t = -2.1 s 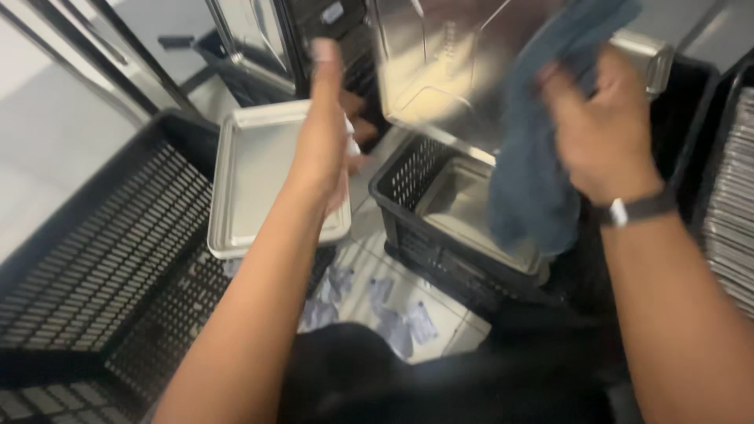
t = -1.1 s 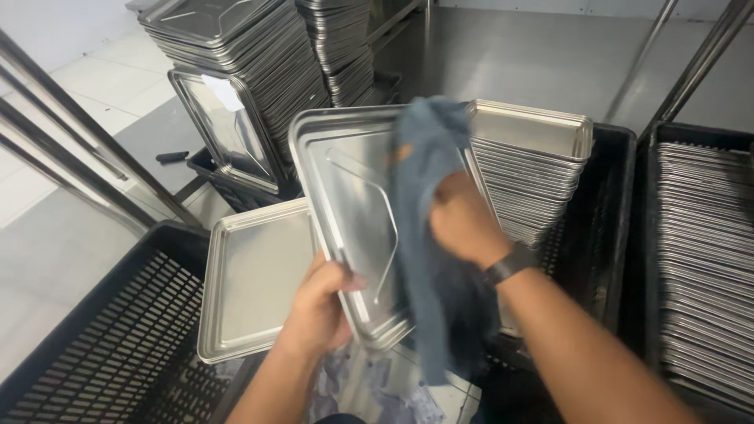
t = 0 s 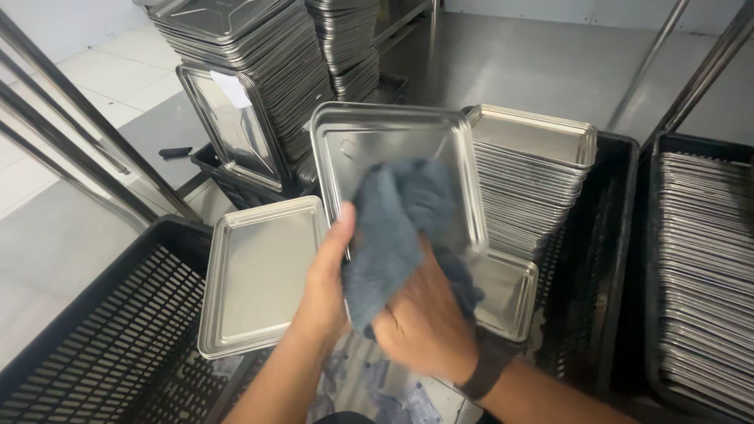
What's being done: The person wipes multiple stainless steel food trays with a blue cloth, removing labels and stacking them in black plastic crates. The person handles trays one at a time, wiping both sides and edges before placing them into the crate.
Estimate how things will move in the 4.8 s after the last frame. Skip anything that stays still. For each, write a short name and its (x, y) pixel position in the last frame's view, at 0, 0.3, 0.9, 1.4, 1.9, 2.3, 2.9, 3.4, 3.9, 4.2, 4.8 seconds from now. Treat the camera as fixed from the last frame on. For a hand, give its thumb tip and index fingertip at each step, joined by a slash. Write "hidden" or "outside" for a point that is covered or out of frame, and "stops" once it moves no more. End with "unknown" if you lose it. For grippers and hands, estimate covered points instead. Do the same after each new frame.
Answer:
blue cloth: (398, 230) (464, 219) (361, 250) (453, 250) (521, 251) (595, 292) (436, 228) (367, 293) (322, 309) (313, 316) (411, 267)
stainless steel tray: (398, 200) (378, 213) (537, 223) (492, 153) (398, 158) (498, 222) (467, 284) stops
stainless steel tray: (265, 277) (265, 277) (265, 277) (265, 277) (265, 277) (265, 277) (265, 277) (256, 261) (228, 242) (231, 226) (341, 223)
small bunch of nested steel trays: hidden hidden hidden hidden hidden hidden hidden hidden (260, 247) (262, 226) (374, 220)
left hand: (345, 226)/(389, 225) (322, 221)/(371, 216) (435, 193)/(448, 166) (497, 223)/(469, 154) (384, 194)/(401, 193) (410, 238)/(399, 248) (334, 264)/(322, 267) (329, 256)/(318, 259) (257, 214)/(254, 230) (248, 206)/(251, 225) (324, 241)/(316, 254)
right hand: (368, 278)/(358, 239) (450, 168)/(448, 129) (417, 267)/(412, 219) (447, 240)/(452, 215) (520, 195)/(496, 210) (583, 216)/(592, 225) (443, 232)/(452, 214) (350, 259)/(351, 267) (285, 280)/(285, 253) (275, 268)/(271, 228) (404, 190)/(383, 194)

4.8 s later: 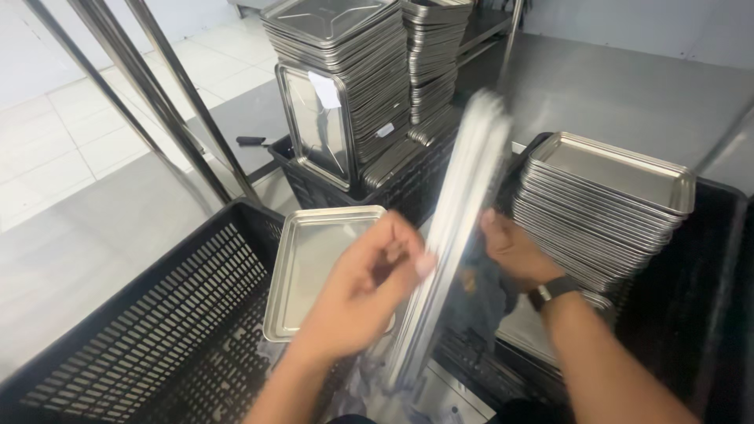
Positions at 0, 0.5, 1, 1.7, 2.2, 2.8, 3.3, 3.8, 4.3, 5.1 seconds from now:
blue cloth: (477, 294) (546, 294) (554, 270) (582, 306) (589, 290) (564, 285) (560, 290) (556, 292) (573, 293) (493, 305)
stainless steel tray: (442, 241) (497, 211) (513, 203) (493, 144) (343, 275) (329, 279) (325, 280) (320, 285) (342, 299) (342, 299)
small bunch of nested steel trays: (457, 241) (494, 237) (505, 230) (495, 244) (518, 227) (501, 224) (490, 228) (487, 229) (490, 246) (488, 233)
left hand: (426, 257)/(413, 268) (454, 222)/(434, 252) (460, 207)/(451, 223) (403, 132)/(410, 156) (295, 294)/(294, 289) (298, 345)/(298, 336) (319, 350)/(311, 321) (314, 349)/(324, 320) (347, 302)/(332, 253) (404, 216)/(439, 217)
right hand: (482, 215)/(456, 216) (515, 236)/(527, 199) (530, 221)/(568, 166) (554, 238)/(577, 222) (577, 219)/(594, 201) (555, 219)/(574, 204) (544, 222)/(562, 213) (543, 226)/(561, 213) (562, 212)/(575, 197) (451, 279)/(470, 198)

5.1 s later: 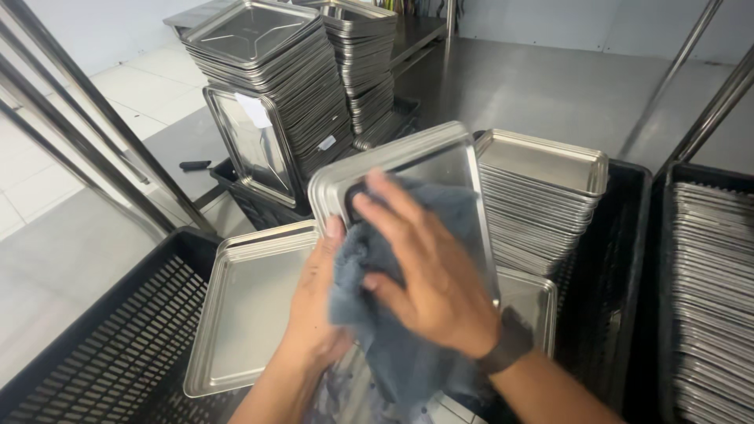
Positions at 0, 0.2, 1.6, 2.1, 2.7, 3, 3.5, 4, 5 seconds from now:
blue cloth: (395, 300) (438, 238) (490, 232) (494, 226) (354, 356) (458, 238) (361, 274) (445, 268) (360, 294)
small bunch of nested steel trays: (406, 230) (394, 238) (349, 217) (375, 239) (384, 235) (351, 223) (372, 215) (336, 222) (349, 189)
left hand: (323, 223)/(361, 219) (336, 231)/(375, 227) (203, 181)/(294, 175) (272, 233)/(334, 222) (298, 240)/(334, 255) (255, 227)/(319, 210) (281, 215)/(332, 219) (237, 222)/(295, 200) (256, 197)/(312, 179)
right hand: (358, 280)/(362, 201) (420, 194)/(448, 130) (473, 254)/(443, 239) (500, 171)/(551, 150) (369, 364)/(349, 339) (462, 202)/(470, 154) (336, 312)/(317, 247) (451, 239)/(444, 200) (350, 313)/(337, 294)

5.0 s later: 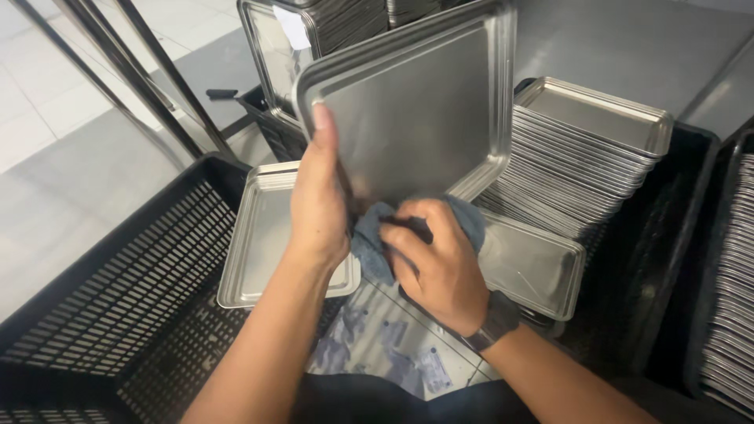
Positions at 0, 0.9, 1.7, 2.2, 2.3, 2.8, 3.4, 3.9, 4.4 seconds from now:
blue cloth: (406, 233) (421, 259) (424, 234) (501, 192) (479, 197) (465, 209) (516, 195) (510, 195) (493, 294)
small bunch of nested steel trays: (410, 118) (364, 141) (350, 74) (382, 90) (377, 85) (357, 86) (422, 114) (449, 159) (359, 118)
left hand: (313, 114)/(368, 104) (248, 106)/(317, 91) (341, 131)/(380, 127) (327, 136)/(374, 125) (326, 140)/(372, 123) (298, 139)/(343, 128) (343, 144)/(394, 138) (398, 162)/(402, 214) (312, 143)/(343, 136)
right hand: (393, 252)/(384, 230) (456, 202)/(453, 172) (441, 229)/(455, 202) (504, 155)/(531, 134) (482, 171)/(484, 157) (485, 182)/(513, 165) (442, 232)/(464, 165) (476, 142)/(518, 61) (486, 231)/(464, 208)

